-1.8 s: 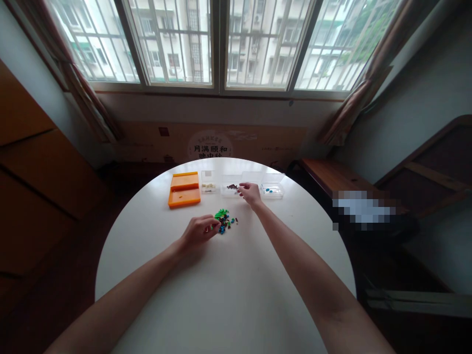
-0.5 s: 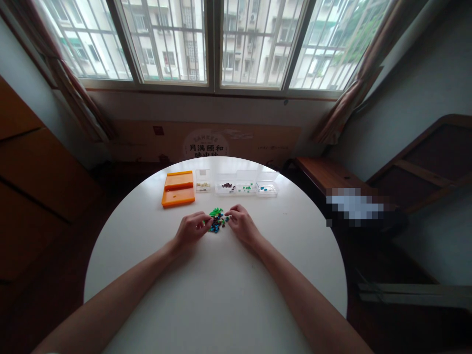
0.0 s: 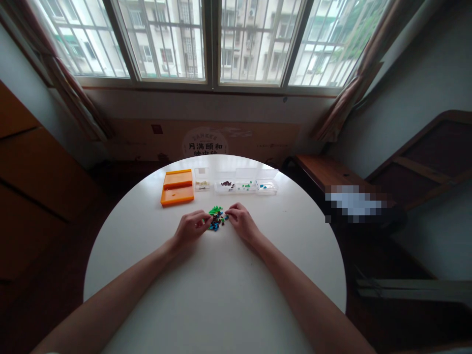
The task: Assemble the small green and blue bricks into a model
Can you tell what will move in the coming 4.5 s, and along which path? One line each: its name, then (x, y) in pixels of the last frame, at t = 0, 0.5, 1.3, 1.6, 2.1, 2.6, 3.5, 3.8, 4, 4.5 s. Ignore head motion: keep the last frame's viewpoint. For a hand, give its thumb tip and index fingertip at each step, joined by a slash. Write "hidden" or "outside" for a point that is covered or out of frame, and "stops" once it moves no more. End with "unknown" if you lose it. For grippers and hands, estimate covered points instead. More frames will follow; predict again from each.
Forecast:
small green and blue brick piece: (226, 217) (226, 218) (226, 217) (226, 217) (227, 213) (217, 222) stops
right hand: (229, 215)/(223, 215) (230, 214)/(224, 214) (229, 214)/(225, 215) (228, 215)/(225, 216) (229, 213)/(226, 213) (220, 221)/(219, 220) (219, 224)/(216, 221) stops

